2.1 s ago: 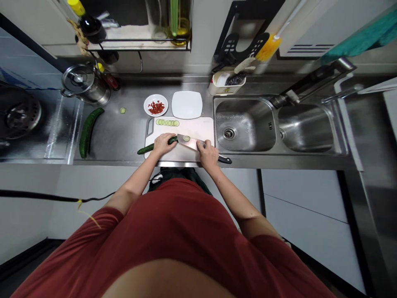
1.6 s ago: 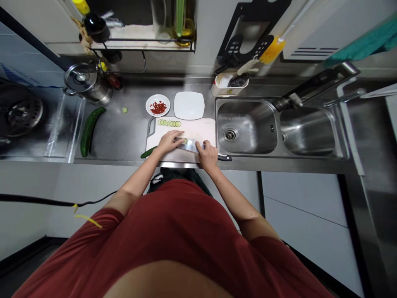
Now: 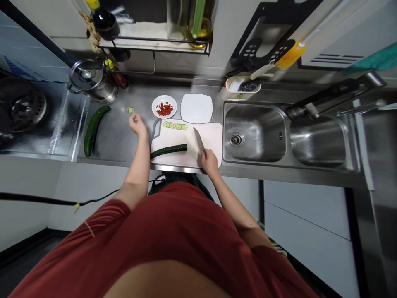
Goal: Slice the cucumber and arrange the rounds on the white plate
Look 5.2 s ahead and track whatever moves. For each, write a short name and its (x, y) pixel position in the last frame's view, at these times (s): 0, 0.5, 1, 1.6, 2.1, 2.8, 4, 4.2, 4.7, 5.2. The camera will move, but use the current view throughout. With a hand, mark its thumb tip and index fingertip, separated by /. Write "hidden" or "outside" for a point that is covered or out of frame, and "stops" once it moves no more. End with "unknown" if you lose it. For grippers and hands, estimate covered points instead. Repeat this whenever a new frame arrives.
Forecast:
kitchen knife with black handle: (202, 147) (193, 148) (192, 149) (191, 149) stops
right hand: (203, 152)/(201, 150) (195, 155)/(194, 156) (195, 155)/(194, 155) (193, 156)/(192, 153) (193, 159)/(191, 155) stops

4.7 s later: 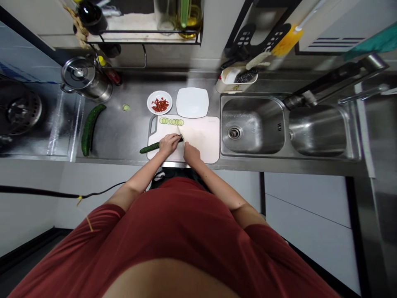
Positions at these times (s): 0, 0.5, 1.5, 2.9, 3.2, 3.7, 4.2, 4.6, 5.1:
kitchen knife with black handle: (184, 142) (185, 144) (185, 142) (187, 146) (185, 141) (186, 144) (192, 149) (206, 146) (207, 147)
left hand: (178, 139)/(181, 138) (178, 139)/(181, 137) (178, 139)/(181, 137) (179, 139)/(181, 137) (179, 139)/(180, 137) (178, 139)/(181, 137) (178, 140)/(181, 137) (178, 140)/(179, 136) (192, 139)/(193, 136)
right hand: (188, 150)/(185, 148) (189, 152)/(187, 150) (189, 150)/(186, 148) (191, 155)/(189, 152) (189, 150)/(186, 147) (190, 154)/(188, 150) (196, 158)/(195, 154) (209, 149)/(205, 139) (207, 148)/(203, 140)

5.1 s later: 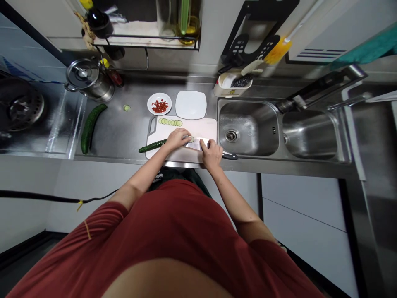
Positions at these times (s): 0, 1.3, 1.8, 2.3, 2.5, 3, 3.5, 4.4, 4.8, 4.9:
kitchen knife with black handle: (205, 147) (209, 147) (210, 141) (211, 142) (212, 141) (211, 141) (210, 143) (211, 144) (199, 145) (195, 146)
cucumber with a cut end: (159, 144) (159, 144) (160, 144) (140, 134) (139, 134) (141, 135) stops
round cucumber slice: (190, 138) (181, 123) hidden hidden hidden hidden hidden (182, 123) (174, 135) (172, 136)
left hand: (191, 139)/(192, 136) (179, 127)/(179, 125) (166, 147)/(169, 139) (145, 134)/(140, 128) (143, 134)/(138, 129) (146, 134)/(140, 129) (176, 126)/(177, 123) (180, 124)/(182, 124) (172, 135)/(171, 133) (171, 136)/(170, 134)
right hand: (205, 148)/(201, 140) (210, 152)/(209, 142) (211, 145)/(209, 142) (211, 145)/(209, 145) (211, 146)/(209, 147) (210, 145)/(209, 149) (209, 145)/(209, 150) (211, 147)/(209, 151) (201, 150)/(199, 148) (197, 150)/(196, 149)

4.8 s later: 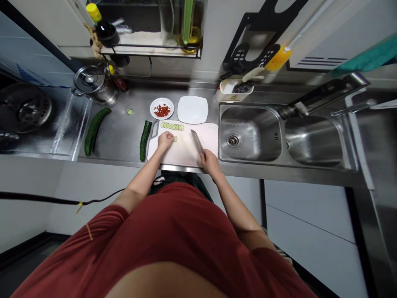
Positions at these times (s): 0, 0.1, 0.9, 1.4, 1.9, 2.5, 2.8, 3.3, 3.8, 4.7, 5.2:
kitchen knife with black handle: (200, 149) (196, 150) (187, 152) (187, 152) (184, 150) (184, 150) (187, 153) (184, 150) (187, 153) (183, 148) (187, 153)
right hand: (201, 154)/(200, 152) (198, 155)/(197, 153) (191, 157)/(191, 157) (193, 158)/(191, 157) (192, 157)/(188, 155) (192, 156)/(188, 154) (194, 159)/(192, 158) (191, 155)/(188, 155) (194, 159)/(191, 158) (190, 154)/(187, 153) (194, 159)/(191, 158)

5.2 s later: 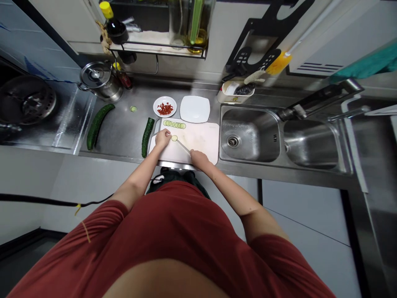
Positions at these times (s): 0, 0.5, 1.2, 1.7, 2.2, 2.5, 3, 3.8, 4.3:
kitchen knife with black handle: (189, 151) (195, 154) (199, 152) (199, 151) (201, 149) (204, 151) (203, 151) (191, 152) (189, 151)
round cucumber slice: (174, 138) (175, 138) (174, 134) (167, 130) (167, 130) (166, 130) (166, 130) (166, 130) hidden
round cucumber slice: hidden hidden hidden hidden hidden (184, 126) (183, 130) (176, 139) (176, 139)
left hand: (170, 136)/(170, 134) (173, 138)/(174, 136) (171, 134)/(172, 132) (164, 130)/(165, 128) (175, 127)/(175, 125) (182, 127)/(183, 124) (181, 129)/(183, 127) (173, 138)/(173, 135) (172, 137)/(171, 133)
right hand: (195, 157)/(192, 156) (198, 159)/(197, 158) (201, 157)/(201, 158) (201, 157)/(201, 158) (203, 155)/(203, 156) (205, 157)/(205, 159) (205, 157)/(204, 159) (195, 158)/(194, 156) (194, 157)/(193, 155)

